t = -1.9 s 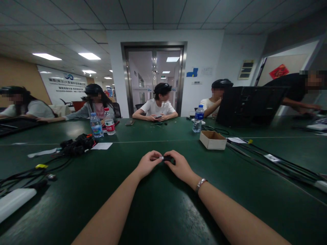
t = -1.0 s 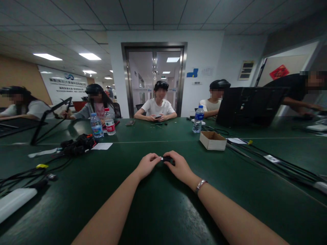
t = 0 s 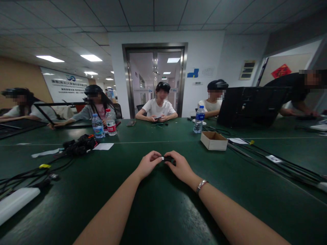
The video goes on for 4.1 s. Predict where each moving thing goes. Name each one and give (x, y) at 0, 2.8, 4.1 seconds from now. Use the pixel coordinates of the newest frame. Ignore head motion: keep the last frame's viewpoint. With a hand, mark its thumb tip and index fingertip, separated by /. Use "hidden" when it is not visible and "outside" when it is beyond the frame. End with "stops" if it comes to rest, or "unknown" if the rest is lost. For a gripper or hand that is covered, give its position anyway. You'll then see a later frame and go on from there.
black connector with metal end: (168, 159) (273, 178) (273, 178)
black and silver connector piece: (54, 177) (134, 162) (158, 156)
left hand: (162, 157)/(162, 159) (138, 165)/(141, 157) (162, 158)/(162, 153)
right hand: (167, 163)/(164, 158) (204, 158)/(205, 159) (227, 149)/(229, 146)

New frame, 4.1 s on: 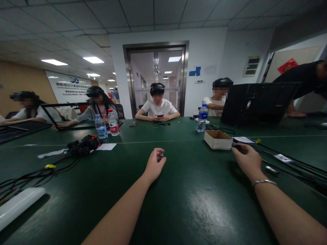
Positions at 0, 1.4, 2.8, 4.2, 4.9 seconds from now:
black and silver connector piece: (160, 155) (165, 158) stops
black connector housing: (239, 148) (174, 160) stops
left hand: (165, 158)/(164, 152) (168, 160)/(167, 157) (167, 157)/(167, 162) (166, 160)/(166, 156) (166, 156)/(166, 158)
right hand: (231, 147)/(233, 145) (172, 163)/(170, 157) stops

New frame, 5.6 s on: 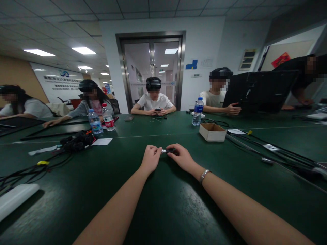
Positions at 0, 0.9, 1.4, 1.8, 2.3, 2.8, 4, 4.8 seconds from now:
left hand: (162, 148)/(162, 153) (163, 153)/(163, 149) (163, 152)/(163, 152) (162, 149)/(162, 153) (163, 153)/(164, 150) (165, 151)/(163, 152) (166, 153)/(165, 147) (165, 154)/(166, 150)

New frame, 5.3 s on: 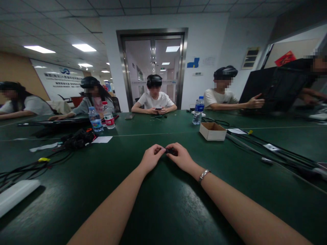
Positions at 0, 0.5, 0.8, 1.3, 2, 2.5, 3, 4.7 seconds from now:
left hand: (165, 149)/(165, 151) (163, 152)/(166, 147) (163, 150)/(166, 148) (163, 148)/(163, 153) (164, 152)/(165, 149) (164, 148)/(163, 153) (163, 145)/(163, 142) (63, 166)/(66, 163)
right hand: (168, 155)/(166, 150) (168, 154)/(166, 149) (168, 154)/(166, 149) (168, 155)/(166, 150) (168, 154)/(166, 149) (168, 154)/(165, 150) (166, 150)/(169, 138) (266, 160)/(266, 152)

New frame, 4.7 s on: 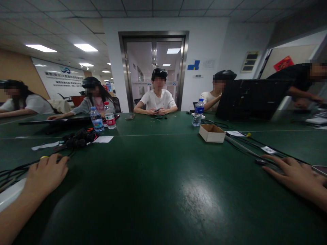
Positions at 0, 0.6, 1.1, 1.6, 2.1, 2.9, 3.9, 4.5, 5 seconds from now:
black connector with metal end: (261, 162) (205, 156) (169, 157) (173, 157) (171, 154) (168, 149) stops
left hand: (66, 164)/(69, 161) (138, 158)/(144, 154) (166, 163)/(169, 153) (164, 159)/(166, 157) (166, 153)/(165, 150) (164, 148)/(164, 148) (164, 147)/(162, 148) (165, 148)/(163, 148) (164, 145)/(161, 151)
right hand: (264, 163)/(264, 155) (206, 157)/(200, 153) (172, 161)/(164, 149) (174, 160)/(166, 151) (167, 158)/(166, 154) (167, 152)/(164, 148) stops

